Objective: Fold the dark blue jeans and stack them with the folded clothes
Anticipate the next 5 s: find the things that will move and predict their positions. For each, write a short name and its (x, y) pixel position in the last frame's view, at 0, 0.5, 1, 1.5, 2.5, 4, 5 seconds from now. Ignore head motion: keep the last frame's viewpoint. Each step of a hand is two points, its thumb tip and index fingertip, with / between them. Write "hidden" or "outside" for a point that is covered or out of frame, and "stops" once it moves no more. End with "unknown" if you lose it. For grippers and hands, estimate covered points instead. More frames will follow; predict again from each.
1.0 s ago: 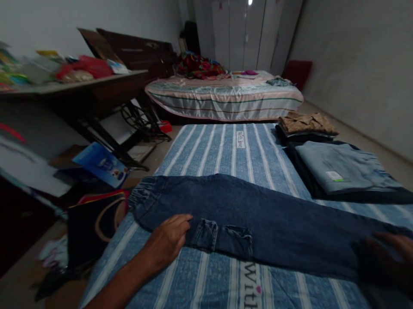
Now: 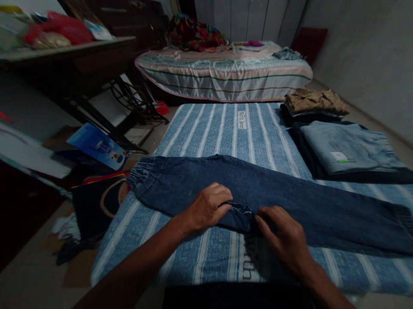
left hand: (231, 206)/(234, 206) (235, 211)/(236, 214) (234, 211)/(234, 215) (237, 214)/(241, 214) (241, 208)/(237, 212) (246, 227)/(249, 223) (231, 213)/(238, 215)
right hand: (260, 219)/(257, 216) (251, 216)/(246, 215) (251, 216)/(247, 217) (254, 213)/(247, 216) (251, 214)/(250, 217) (253, 209)/(252, 215) (254, 211)/(253, 215)

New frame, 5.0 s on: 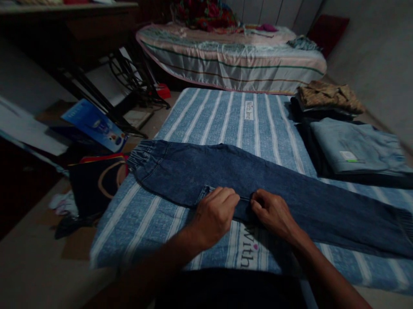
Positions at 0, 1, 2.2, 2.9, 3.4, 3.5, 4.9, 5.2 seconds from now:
left hand: (234, 203)/(240, 205) (233, 199)/(234, 201) (233, 198)/(236, 199) (231, 197)/(235, 197) (231, 198)/(236, 195) (230, 197)/(234, 196) (228, 196)/(229, 200) (237, 220)/(239, 204)

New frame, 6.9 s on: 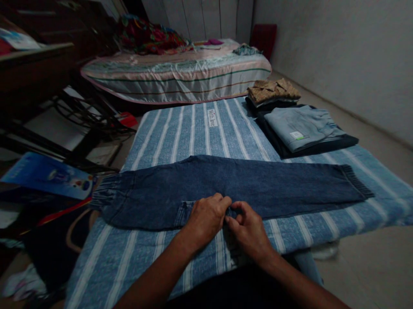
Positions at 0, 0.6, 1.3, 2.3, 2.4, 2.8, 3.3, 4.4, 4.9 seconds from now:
right hand: (228, 218)/(229, 210) (228, 217)/(224, 211) (229, 216)/(228, 208) (230, 212)/(228, 212) (230, 212)/(228, 212) (229, 213)/(230, 207) (230, 207)/(230, 209) (231, 209)/(231, 209) (234, 211)/(230, 209)

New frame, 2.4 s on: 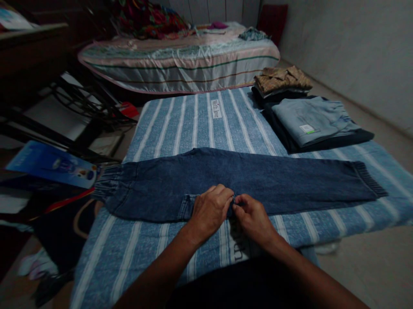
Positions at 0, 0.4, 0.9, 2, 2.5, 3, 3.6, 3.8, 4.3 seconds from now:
left hand: (230, 199)/(231, 201) (230, 199)/(232, 201) (231, 198)/(232, 201) (229, 199)/(231, 203) (230, 201)/(234, 203) (229, 199)/(233, 205) (231, 196)/(233, 200) (230, 197)/(232, 198) (231, 218)/(238, 205)

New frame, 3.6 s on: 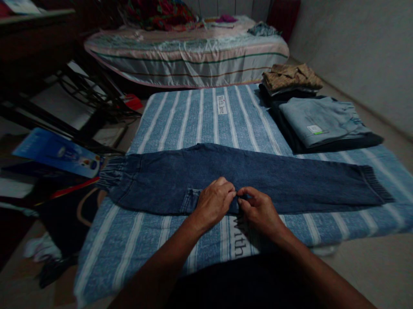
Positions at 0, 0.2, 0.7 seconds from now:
left hand: (233, 193)/(235, 197) (232, 193)/(234, 195) (233, 215)/(241, 202)

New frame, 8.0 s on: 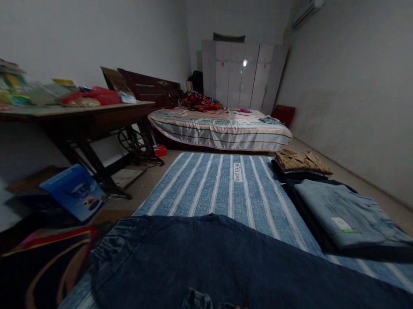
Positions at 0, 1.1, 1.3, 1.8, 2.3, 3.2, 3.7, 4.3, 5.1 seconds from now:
dark blue jeans: (248, 270) (248, 270) (248, 270) (248, 270) (248, 270) (248, 270) (248, 270) (248, 270) (244, 283)

